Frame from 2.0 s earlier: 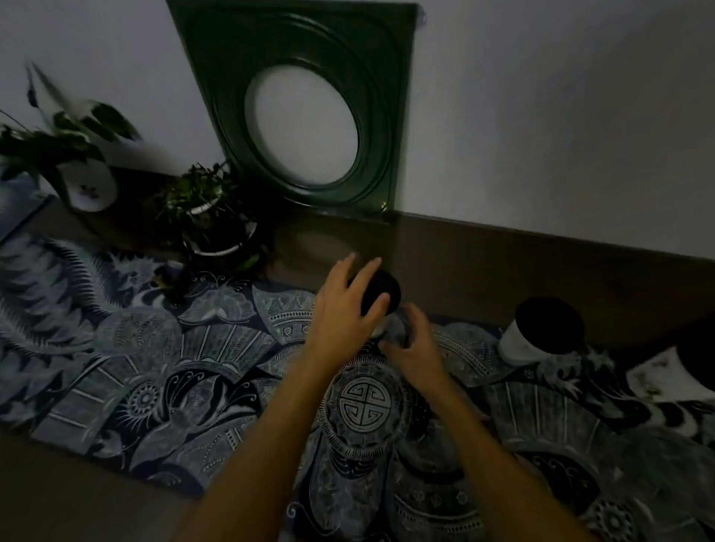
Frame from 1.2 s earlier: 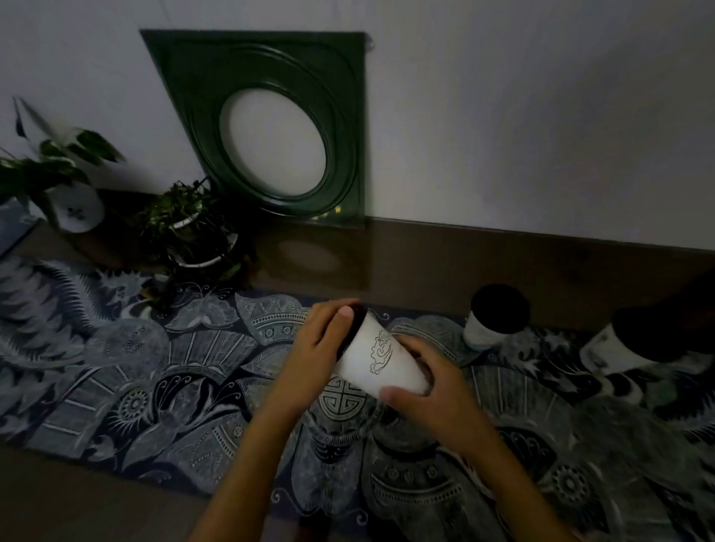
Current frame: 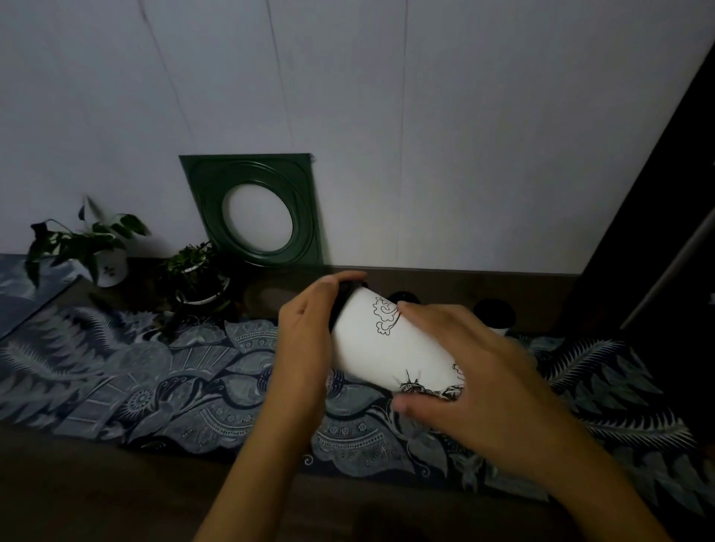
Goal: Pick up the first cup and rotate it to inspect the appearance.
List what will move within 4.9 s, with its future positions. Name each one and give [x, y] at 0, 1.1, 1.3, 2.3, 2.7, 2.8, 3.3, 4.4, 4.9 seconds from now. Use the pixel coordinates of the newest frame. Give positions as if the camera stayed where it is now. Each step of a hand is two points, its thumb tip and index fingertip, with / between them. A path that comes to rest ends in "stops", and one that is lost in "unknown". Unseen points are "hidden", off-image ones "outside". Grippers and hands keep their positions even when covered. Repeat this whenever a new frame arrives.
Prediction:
white printed paper cup with black lid: [395, 346] [380, 371] [384, 384] [373, 389] [374, 392] [377, 396] [386, 397] [402, 375] [405, 370]
left hand: [335, 282]/[374, 278] [314, 286]/[358, 279] [306, 292]/[357, 276] [294, 297]/[344, 292] [311, 295]/[353, 292] [311, 301]/[357, 292] [321, 296]/[364, 277] [309, 286]/[353, 261] [313, 283]/[358, 257]
right hand: [392, 411]/[398, 302] [385, 450]/[396, 321] [404, 423]/[396, 344] [376, 465]/[390, 347] [377, 483]/[391, 341] [378, 489]/[393, 340] [393, 494]/[404, 342] [414, 450]/[413, 321] [412, 448]/[424, 312]

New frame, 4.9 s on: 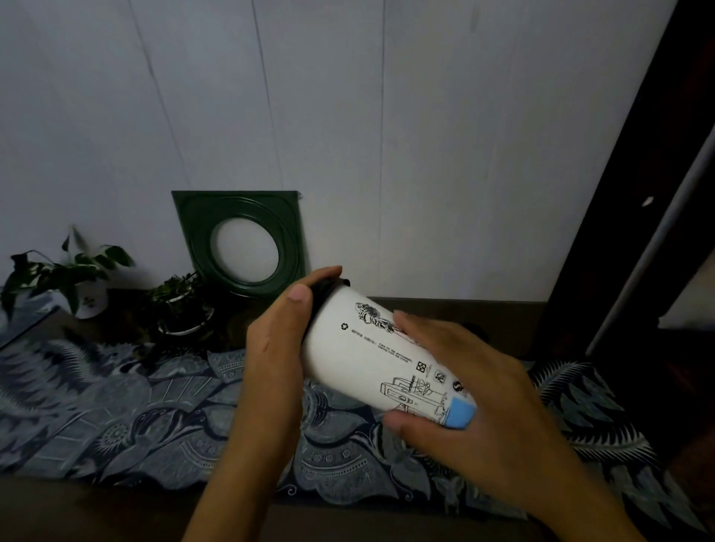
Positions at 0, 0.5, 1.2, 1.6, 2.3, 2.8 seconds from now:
white printed paper cup with black lid: [382, 360] [387, 364] [410, 351] [413, 351] [422, 360] [431, 366]
left hand: [309, 291]/[344, 273] [320, 302]/[352, 273] [338, 313]/[348, 269] [333, 319]/[354, 282] [347, 330]/[403, 337] [349, 339]/[409, 343]
right hand: [389, 423]/[396, 314] [385, 441]/[392, 322] [438, 377]/[450, 322] [470, 343]/[455, 330] [459, 298]/[457, 273] [469, 279]/[457, 255]

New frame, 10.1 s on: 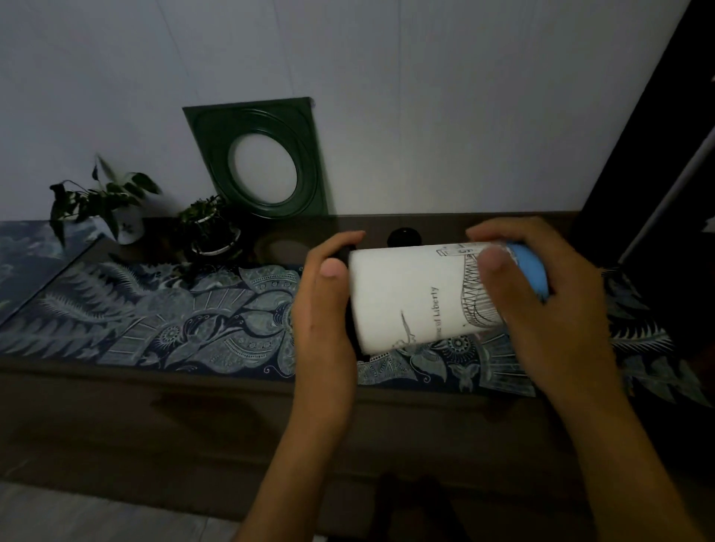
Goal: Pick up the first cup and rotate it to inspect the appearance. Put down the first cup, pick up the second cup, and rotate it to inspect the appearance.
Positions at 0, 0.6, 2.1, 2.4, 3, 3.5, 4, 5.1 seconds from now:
white printed paper cup with black lid: [438, 294] [325, 296] [300, 377] [299, 377] [298, 385] stops
white printed paper cup with black lid: [404, 238] [404, 238] [404, 238] [404, 238] [404, 238] [404, 238] [410, 251] [392, 225]
left hand: [334, 264]/[369, 240] [287, 261]/[303, 251] [271, 359]/[280, 361] [272, 360]/[277, 356] [299, 289]/[277, 257] [391, 250]/[375, 225] [423, 249]/[418, 226] [351, 185]/[380, 189]
right hand: [486, 256]/[468, 247] [326, 274]/[330, 257] [306, 354]/[299, 357] [301, 351]/[307, 353] [315, 290]/[346, 255] [402, 260]/[432, 242] [397, 268]/[409, 254] [398, 258]/[400, 191]

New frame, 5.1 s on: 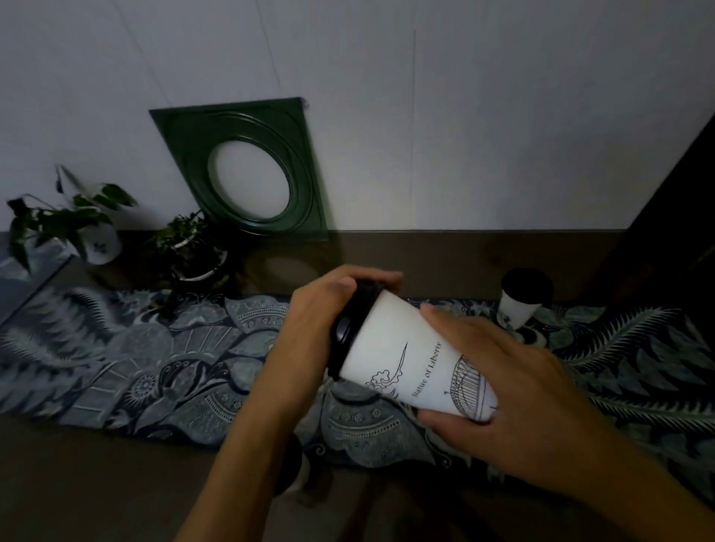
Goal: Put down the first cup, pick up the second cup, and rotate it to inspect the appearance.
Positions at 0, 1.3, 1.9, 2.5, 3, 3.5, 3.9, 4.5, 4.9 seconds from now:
white printed paper cup with black lid: [413, 358] outside outside outside outside outside outside hidden outside
left hand: [348, 285]/[392, 280] [339, 458]/[433, 402] [380, 402]/[442, 382] [380, 371]/[448, 382] [388, 369]/[464, 364] [408, 413]/[506, 383] [432, 408]/[522, 400] [388, 414]/[508, 439] [397, 427]/[500, 438]
right hand: [424, 426]/[426, 304] outside outside outside outside unknown

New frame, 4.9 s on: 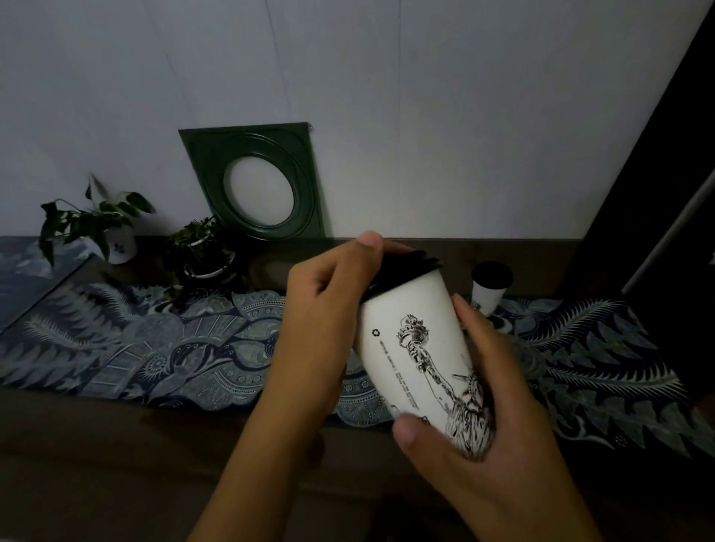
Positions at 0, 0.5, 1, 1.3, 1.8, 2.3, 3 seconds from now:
white printed paper cup with black lid: [425, 363] [422, 375] [435, 375] [450, 361] [454, 347] [457, 339] [443, 326]
left hand: [366, 235]/[415, 252] [366, 237]/[413, 256] [371, 248]/[423, 255] [383, 245]/[429, 251] [393, 235]/[438, 246] [397, 223]/[437, 238] [386, 231]/[422, 240]
right hand: [391, 466]/[439, 304] [403, 470]/[418, 330] [411, 450]/[415, 354] [418, 506]/[430, 342] unknown

